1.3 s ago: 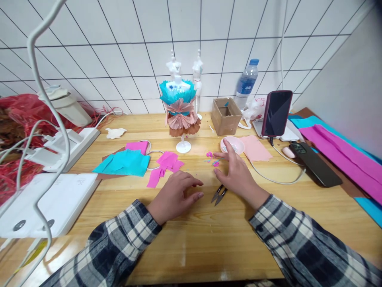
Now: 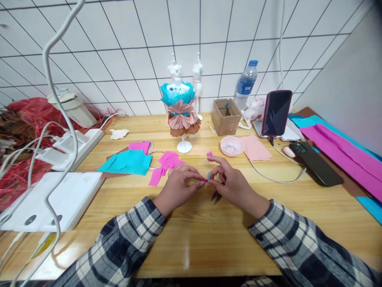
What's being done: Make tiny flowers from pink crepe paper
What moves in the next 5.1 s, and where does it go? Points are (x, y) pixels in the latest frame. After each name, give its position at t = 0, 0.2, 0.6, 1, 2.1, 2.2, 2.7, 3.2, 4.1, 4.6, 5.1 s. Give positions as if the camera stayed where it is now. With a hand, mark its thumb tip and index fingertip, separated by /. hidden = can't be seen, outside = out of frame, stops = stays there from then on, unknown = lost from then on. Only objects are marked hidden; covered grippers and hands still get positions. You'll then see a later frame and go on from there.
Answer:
small pink crepe paper flower: (204, 180) (204, 181) (203, 177) (200, 176) (206, 181) (205, 180) (202, 176) (199, 174) (204, 182) stops
thin blue paper strip: (209, 175) (209, 175) (210, 178) (215, 177) (217, 179) (217, 179) (218, 179) (212, 177) (207, 196) (207, 198) (211, 201)
right hand: (213, 181)/(208, 160) (211, 183)/(208, 161) (209, 185)/(210, 173) (214, 182)/(207, 167) (208, 183)/(210, 185) (208, 182)/(209, 185) (220, 167)/(224, 171) (212, 173)/(213, 173) (205, 186)/(205, 188) (206, 187)/(204, 188) (209, 188)/(209, 189)

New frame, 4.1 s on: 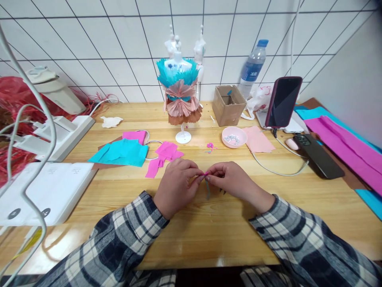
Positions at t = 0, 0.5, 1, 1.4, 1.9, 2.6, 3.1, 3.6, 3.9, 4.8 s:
thin blue paper strip: (208, 189) (208, 190) (211, 193) (206, 189) (207, 186) (206, 175) (211, 183) (213, 186) (213, 185) (205, 179)
right hand: (206, 178)/(205, 180) (207, 179)/(205, 180) (209, 180)/(210, 181) (211, 179)/(205, 173) (208, 173)/(206, 160) (205, 178)/(203, 162) (206, 177)/(202, 164) (206, 176)/(202, 168) (207, 175)/(207, 174) (211, 172)/(206, 164)

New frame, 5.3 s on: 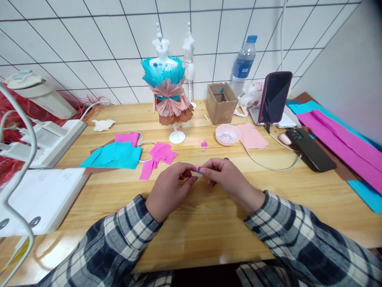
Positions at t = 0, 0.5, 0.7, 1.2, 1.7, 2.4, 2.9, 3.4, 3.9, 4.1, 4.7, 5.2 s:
thin blue paper strip: (199, 171) (199, 174) (198, 174) (198, 177) (200, 181) (199, 179) (200, 185) (196, 175) (197, 175) (197, 175) (205, 184) (205, 184)
left hand: (194, 177)/(195, 172) (197, 179)/(193, 165) (196, 177)/(193, 171) (199, 176)/(196, 178) (200, 178)/(198, 181) (197, 179)/(195, 169) (194, 176)/(193, 176) (196, 174)/(196, 178) (198, 175)/(198, 177) (198, 176)/(198, 178) (198, 174)/(197, 176) (196, 174)/(195, 179)
right hand: (198, 171)/(201, 174) (199, 171)/(201, 174) (199, 171)/(201, 175) (199, 172)/(202, 175) (197, 179)/(195, 161) (198, 176)/(196, 173) (197, 178)/(200, 175) (197, 175)/(197, 171) (198, 175)/(197, 168) (198, 177)/(197, 169) (197, 175)/(199, 174) (198, 175)/(196, 174)

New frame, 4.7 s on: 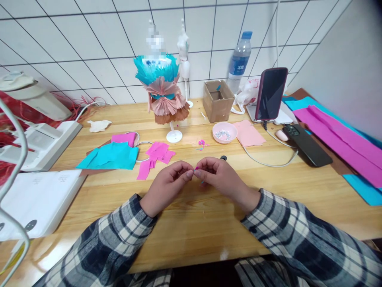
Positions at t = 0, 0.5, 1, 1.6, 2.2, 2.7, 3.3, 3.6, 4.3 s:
thin blue paper strip: (202, 183) (202, 182) hidden hidden (195, 157) stops
right hand: (193, 173)/(196, 173) (195, 174)/(193, 173) (195, 174)/(193, 173) (198, 174)/(195, 175) (198, 170)/(198, 177) (197, 179)/(198, 181) (201, 173)/(199, 175) stops

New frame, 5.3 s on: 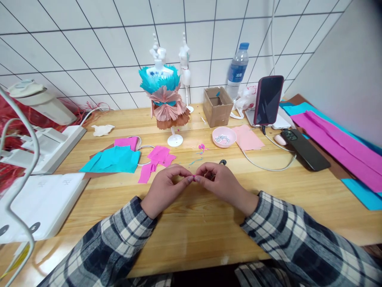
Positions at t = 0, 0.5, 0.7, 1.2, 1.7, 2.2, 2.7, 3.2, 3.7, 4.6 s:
small pink crepe paper flower: (193, 178) (192, 176) (191, 178) (188, 199) (189, 205) (190, 205) (191, 206) (191, 203) (196, 183) (193, 177)
black thread snips: (223, 163) (223, 163) (215, 177) (207, 187) (197, 199) (197, 200) (197, 201) (200, 198) (212, 166) (212, 166)
left hand: (193, 177)/(193, 180) (192, 175)/(191, 179) (191, 176)/(190, 181) (191, 199)/(190, 202) (192, 202)/(191, 205) (192, 203)/(192, 205) (193, 204)/(193, 205) (194, 201)/(194, 202) (194, 185)/(196, 184) (196, 180)/(193, 183)
right hand: (196, 179)/(197, 179) (206, 169)/(204, 166) (217, 179)/(213, 173) (201, 182)/(209, 190) (197, 187)/(205, 194) (197, 188)/(205, 195) (197, 189)/(205, 194) (203, 183)/(210, 189) (201, 180)/(201, 179) (196, 181)/(194, 179)

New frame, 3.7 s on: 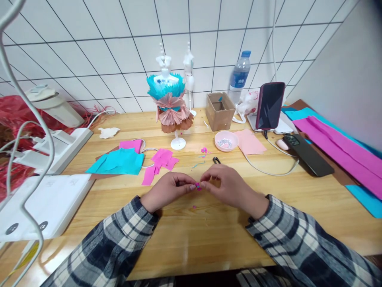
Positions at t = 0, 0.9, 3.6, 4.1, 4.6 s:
small pink crepe paper flower: (198, 186) (196, 180) (192, 181) (193, 182) (192, 176)
left hand: (197, 187)/(198, 187) (198, 183)/(195, 186) (194, 184)/(192, 186) (195, 184)/(193, 186) (193, 180)/(193, 182)

